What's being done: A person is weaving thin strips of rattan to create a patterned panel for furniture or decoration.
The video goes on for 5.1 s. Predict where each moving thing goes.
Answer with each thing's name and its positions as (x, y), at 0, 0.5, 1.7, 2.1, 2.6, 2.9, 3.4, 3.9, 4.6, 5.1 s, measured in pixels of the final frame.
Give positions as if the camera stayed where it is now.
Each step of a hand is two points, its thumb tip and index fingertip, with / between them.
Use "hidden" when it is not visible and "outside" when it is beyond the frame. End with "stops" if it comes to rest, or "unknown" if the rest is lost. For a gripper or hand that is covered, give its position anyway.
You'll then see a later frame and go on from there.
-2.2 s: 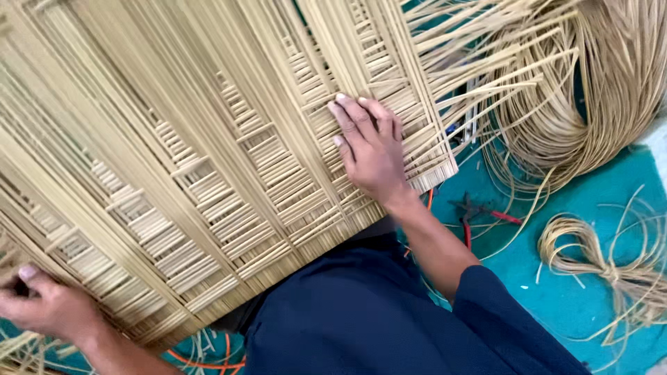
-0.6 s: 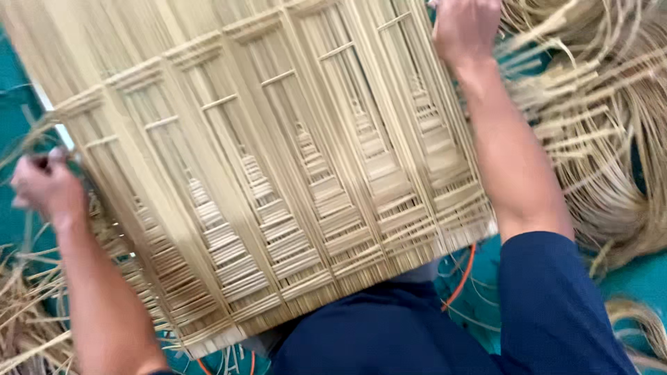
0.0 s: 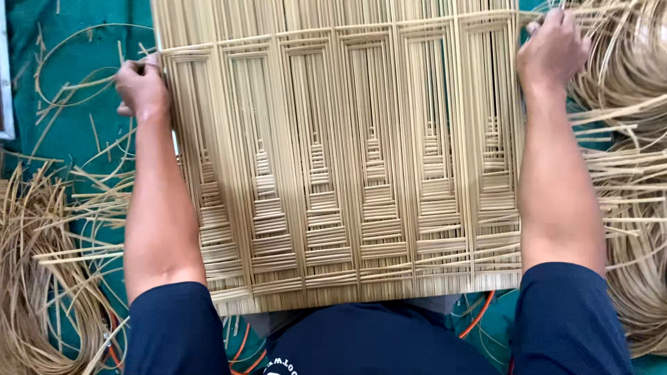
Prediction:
left hand: (151, 55)/(154, 69) (248, 78)/(236, 49) (279, 190)/(270, 163) (286, 213)/(283, 196) (282, 213)/(283, 204) (280, 212)/(282, 201) (278, 211)/(280, 200) (279, 211)/(282, 201) (280, 208)/(276, 188) (172, 209)/(177, 202)
right hand: (538, 24)/(549, 22) (436, 49)/(446, 15) (422, 121)/(425, 89) (412, 199)/(412, 186) (404, 195)/(399, 185) (405, 196)/(399, 185) (400, 198)/(387, 192) (401, 197)/(388, 192) (381, 177)/(380, 173) (381, 165)/(386, 164)

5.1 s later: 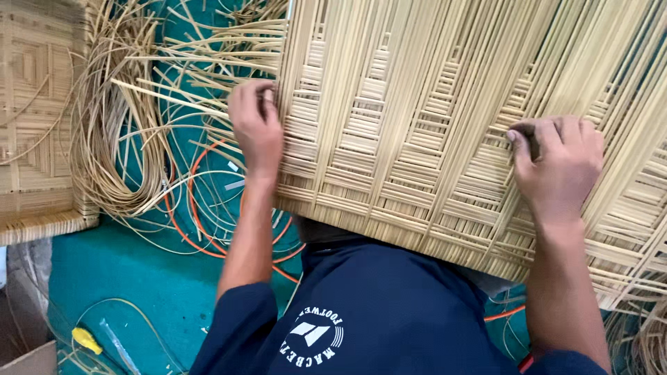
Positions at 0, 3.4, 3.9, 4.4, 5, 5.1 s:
thin rattan strip: (434, 116) outside outside outside hidden hidden
left hand: (272, 94)/(278, 88) outside outside outside outside outside

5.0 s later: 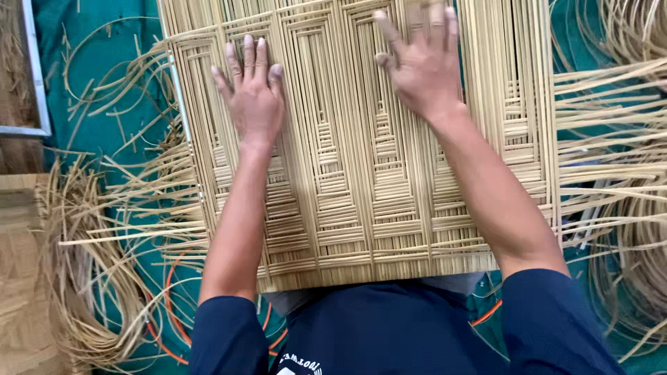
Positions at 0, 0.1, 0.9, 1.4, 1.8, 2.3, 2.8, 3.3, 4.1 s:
thin rattan strip: hidden hidden hidden hidden (377, 129) (317, 110) (262, 118) (326, 108) (383, 95)
left hand: (282, 65)/(264, 39) (308, 67)/(291, 37) (344, 193)/(335, 161) (337, 185)/(323, 155) (341, 164)/(325, 134) (272, 161)/(239, 142) (211, 158)/(194, 140) (177, 138)/(175, 139) (177, 137)/(175, 141)
right hand: (372, 53)/(375, 14) (360, 59)/(366, 20) (391, 179)/(394, 147) (397, 158)/(392, 142) (392, 144)/(386, 120) (343, 137)/(338, 107) (282, 153)/(276, 118) (446, 151)/(461, 116) (497, 126)/(519, 97)

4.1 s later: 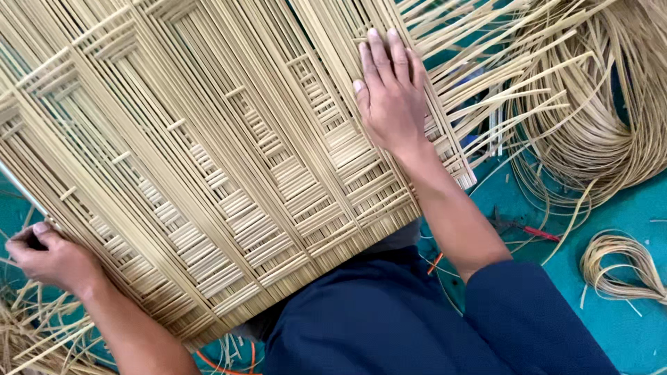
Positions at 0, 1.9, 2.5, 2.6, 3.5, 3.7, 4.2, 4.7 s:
thin rattan strip: (236, 92) (218, 16) (110, 53) (111, 54) hidden hidden hidden hidden
left hand: (36, 227)/(36, 231) outside (84, 132)/(45, 107) (98, 124)/(58, 101) (100, 131)/(59, 107) (152, 190)/(121, 163) (175, 216)/(151, 197) (171, 216)/(148, 198)

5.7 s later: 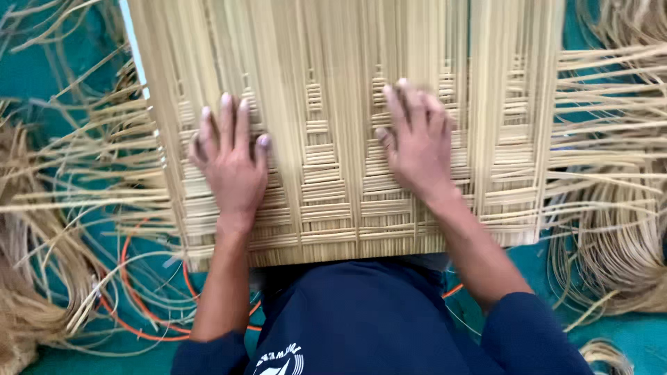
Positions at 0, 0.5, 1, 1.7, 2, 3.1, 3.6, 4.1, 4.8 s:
thin rattan strip: hidden (312, 63) (309, 45) (310, 45) (318, 32) (383, 39) (355, 18) outside outside
left hand: (266, 136)/(249, 105) (266, 105)/(248, 73) (234, 97)/(191, 71) (141, 99)/(139, 100) (126, 40)/(118, 47) (121, 46)/(119, 53) (86, 8)/(92, 27) (75, 4)/(69, 19) (96, 11)/(94, 28)
right hand: (375, 127)/(382, 92) (372, 86)/(376, 56) (377, 67)/(378, 42) (378, 69)/(378, 42) (381, 68)/(379, 36) (602, 67)/(600, 51) unknown

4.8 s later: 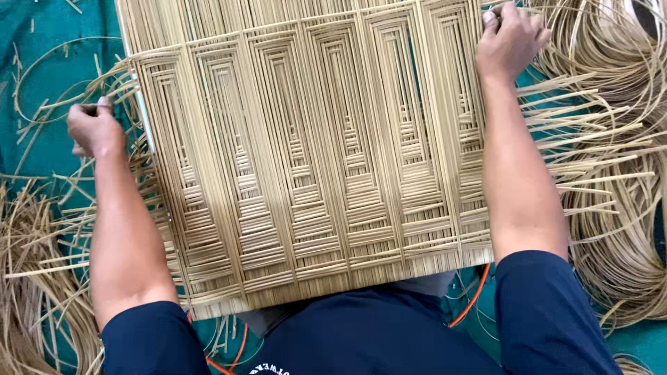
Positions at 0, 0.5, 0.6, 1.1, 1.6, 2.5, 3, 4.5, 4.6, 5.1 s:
thin rattan strip: (333, 54) (325, 42) (326, 41) hidden hidden hidden hidden hidden hidden hidden
thin rattan strip: hidden hidden hidden hidden hidden hidden hidden (333, 75) (330, 74) (321, 69)
left hand: (104, 97)/(101, 110) (250, 90)/(228, 62) (243, 83)/(223, 57) (241, 82)/(219, 59) (283, 86)/(265, 59) (302, 167)/(293, 137) (306, 158)/(291, 129) (292, 119)/(277, 93) (289, 122)/(267, 93) (253, 137)/(225, 114)
right hand: (491, 13)/(498, 19) (381, 55)/(386, 29) (384, 53)/(387, 26) (385, 55)/(387, 21) (342, 64)/(341, 36) (349, 153)/(351, 118) (342, 152)/(343, 120) (424, 82)/(438, 61) (420, 75)/(436, 53) (270, 122)/(258, 93)

